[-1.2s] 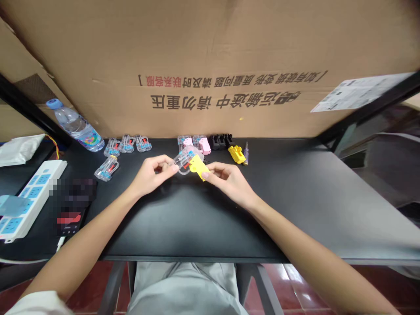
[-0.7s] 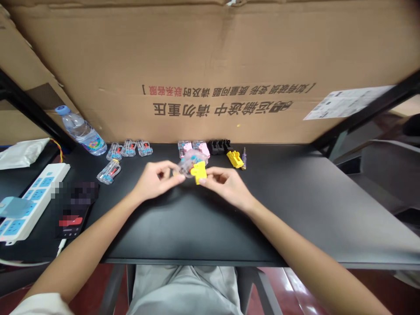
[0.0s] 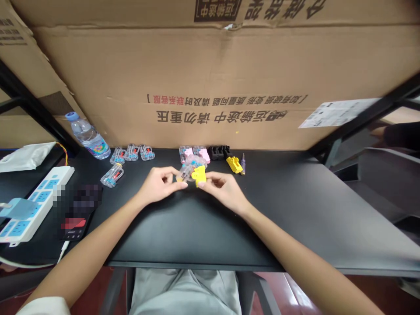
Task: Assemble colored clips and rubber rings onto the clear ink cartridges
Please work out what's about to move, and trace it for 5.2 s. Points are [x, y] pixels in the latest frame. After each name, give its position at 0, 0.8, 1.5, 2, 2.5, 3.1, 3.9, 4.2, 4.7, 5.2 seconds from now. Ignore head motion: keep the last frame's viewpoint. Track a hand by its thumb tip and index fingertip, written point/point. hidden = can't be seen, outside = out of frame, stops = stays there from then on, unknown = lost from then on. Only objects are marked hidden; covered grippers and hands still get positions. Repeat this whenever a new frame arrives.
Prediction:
clear cartridge with yellow clip: [194, 171] [196, 174] [171, 166] [176, 165] [173, 156] stops
clear ink cartridge: [112, 175] [112, 175] [112, 175] [112, 175] [112, 175] [120, 181] [170, 187] [172, 189] stops
yellow plastic clip: [234, 164] [234, 164] [234, 164] [234, 164] [234, 164] [234, 164] [234, 163] [231, 163] [193, 183] [187, 187]
left hand: [188, 185]/[182, 183] [189, 186]/[185, 194] [170, 170]/[163, 183] [180, 181]/[182, 173] [173, 176]/[172, 158] [123, 173]/[125, 170] [173, 178]/[168, 179] [175, 179]/[170, 181] [195, 203]/[195, 172] [189, 199]/[190, 180]
right hand: [198, 184]/[196, 183] [196, 187]/[194, 186] [203, 177]/[199, 171] [203, 177]/[199, 179] [197, 181]/[195, 183] [236, 160]/[235, 155] [232, 165]/[229, 160] [230, 163]/[227, 159] [194, 182]/[197, 172] [200, 181]/[195, 177]

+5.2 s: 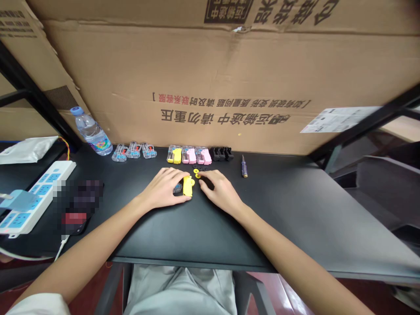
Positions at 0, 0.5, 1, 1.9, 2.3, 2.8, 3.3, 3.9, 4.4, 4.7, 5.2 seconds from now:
small yellow ring: [198, 176] [195, 183] [194, 187] hidden hidden hidden hidden hidden hidden hidden hidden
small yellow ring: [196, 171] [196, 171] [196, 171] [196, 171] [196, 171] [194, 172] [192, 179] [195, 182] [193, 184] [195, 185] hidden
left hand: [189, 197]/[191, 179] [187, 196]/[188, 176] [186, 195]/[189, 174] [190, 201]/[194, 182] [183, 193]/[187, 177] [183, 194]/[185, 173] [184, 194]/[185, 174] [186, 195]/[190, 176] [183, 197]/[193, 180] [184, 196]/[198, 181] [189, 195]/[200, 186]
right hand: [201, 180]/[196, 177] [195, 184]/[191, 180] [193, 187]/[194, 188] [191, 185]/[196, 179] [197, 181]/[191, 175] [198, 184]/[191, 174] [195, 183]/[190, 177] [195, 187]/[194, 187] [193, 187]/[189, 183] [193, 184]/[192, 181] [195, 183]/[195, 175]

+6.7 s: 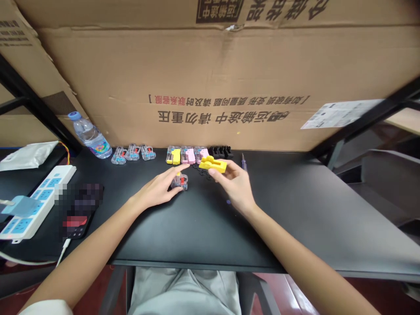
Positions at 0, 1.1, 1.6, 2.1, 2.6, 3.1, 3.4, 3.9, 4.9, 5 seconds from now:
clear ink cartridge: [179, 181] [181, 181] [181, 180] [182, 181] [189, 179] [189, 200] [186, 168] [183, 170] [185, 166] [186, 162]
yellow plastic clip: [213, 164] [197, 186] [197, 185] [196, 185] [202, 177] [196, 190] [192, 175] [193, 175] [196, 172] [199, 167]
left hand: [181, 188]/[190, 165] [186, 190]/[189, 170] [186, 191]/[189, 173] [186, 191]/[190, 174] [182, 179]/[184, 159] [185, 190]/[191, 185] [187, 184]/[182, 185] [187, 183]/[178, 186] [187, 181]/[178, 183] [183, 176]/[178, 177]
right hand: [209, 170]/[213, 162] [192, 191]/[203, 187] [191, 191]/[203, 187] [190, 190]/[202, 187] [199, 176]/[197, 175] [194, 186]/[186, 185] [195, 183]/[189, 183] [196, 181]/[193, 179] [197, 180]/[193, 178] [201, 175]/[197, 174]

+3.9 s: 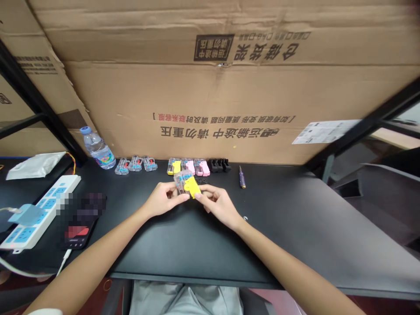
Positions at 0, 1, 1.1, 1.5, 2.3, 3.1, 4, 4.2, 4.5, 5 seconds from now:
clear ink cartridge: [183, 181] [186, 178] [186, 173] [186, 175] [182, 181] [181, 182] [184, 186] [180, 195] [176, 200] [177, 188]
yellow plastic clip: [192, 186] [195, 183] [199, 179] [196, 181] [192, 185] [191, 185] [192, 185] [187, 193] [183, 204] [181, 196]
clear ink cartridge: [150, 164] [150, 164] [150, 164] [150, 164] [150, 164] [150, 164] [149, 163] [153, 174] [150, 177] [144, 183]
left hand: [187, 194]/[179, 196] [187, 192]/[178, 194] [183, 187]/[179, 188] [187, 191]/[181, 192] [191, 196]/[186, 197] [193, 199]/[185, 203] [156, 178]/[159, 170] [155, 178]/[159, 172] [156, 181]/[158, 177] [182, 198]/[185, 199]
right hand: [195, 192]/[193, 190] [196, 190]/[193, 189] [200, 186]/[196, 185] [197, 189]/[195, 191] [193, 192]/[191, 193] [196, 189]/[199, 200] [197, 187]/[201, 198] [194, 191]/[199, 204] [197, 195]/[192, 199] [194, 203]/[184, 186]

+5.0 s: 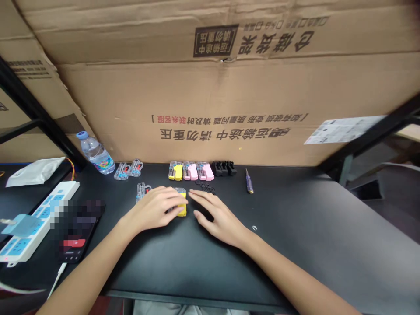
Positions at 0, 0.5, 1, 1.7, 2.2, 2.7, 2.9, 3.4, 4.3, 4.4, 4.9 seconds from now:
clear ink cartridge: [178, 196] [153, 173] [162, 169] stops
yellow plastic clip: [182, 205] [158, 177] [166, 172] stops
clear ink cartridge: [143, 191] hidden hidden [159, 211] [165, 214] [169, 198] hidden hidden hidden hidden [160, 192]
black plastic clip: [230, 168] [230, 168] [230, 168] [233, 168] [239, 179] [219, 175] [196, 196] [187, 203] [186, 201] [186, 199] [189, 205]
small black ring: hidden hidden hidden hidden hidden hidden hidden [214, 192] [200, 199] [200, 200] [194, 201]
left hand: [184, 208]/[187, 207] [160, 187]/[164, 184] [166, 187]/[168, 174] [177, 192]/[180, 194] [172, 201]/[164, 207] [180, 196]/[179, 190] [195, 214]/[193, 185] [187, 213]/[193, 192] [188, 210]/[191, 188] [187, 210]/[190, 186] [189, 215]/[196, 194]
right hand: [197, 212]/[186, 194] [200, 205]/[191, 195] [203, 201]/[196, 197] [234, 178]/[231, 167] [235, 179]/[236, 176] [219, 181]/[225, 172] [194, 203]/[197, 192] [216, 190]/[216, 192] [204, 204]/[195, 203] [202, 203]/[196, 201] [194, 206]/[195, 201]

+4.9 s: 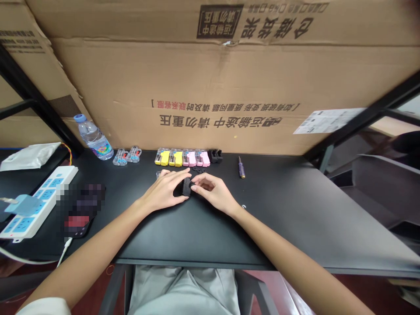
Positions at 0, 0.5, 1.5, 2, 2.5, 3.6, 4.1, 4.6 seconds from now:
clear ink cartridge: [159, 175] [159, 175] [159, 175] [159, 175] hidden hidden [165, 184] [178, 184]
black plastic clip: [186, 186] [187, 188] [183, 184] [184, 186] [186, 188] [187, 186] [195, 178] [197, 182]
small black ring: hidden hidden [206, 176] [192, 181] [193, 182] hidden hidden hidden
left hand: [186, 195]/[193, 176] [186, 195]/[195, 178] [181, 192]/[186, 175] [183, 194]/[189, 177] [183, 194]/[193, 179] [186, 193]/[191, 177] [170, 176]/[166, 161] [180, 189]/[177, 173]
right hand: [191, 187]/[192, 183] [192, 185]/[197, 180] [208, 177]/[207, 177] [192, 183]/[192, 179] [190, 185]/[191, 179] [192, 182]/[192, 174] [193, 182]/[193, 175] [200, 175]/[197, 175]

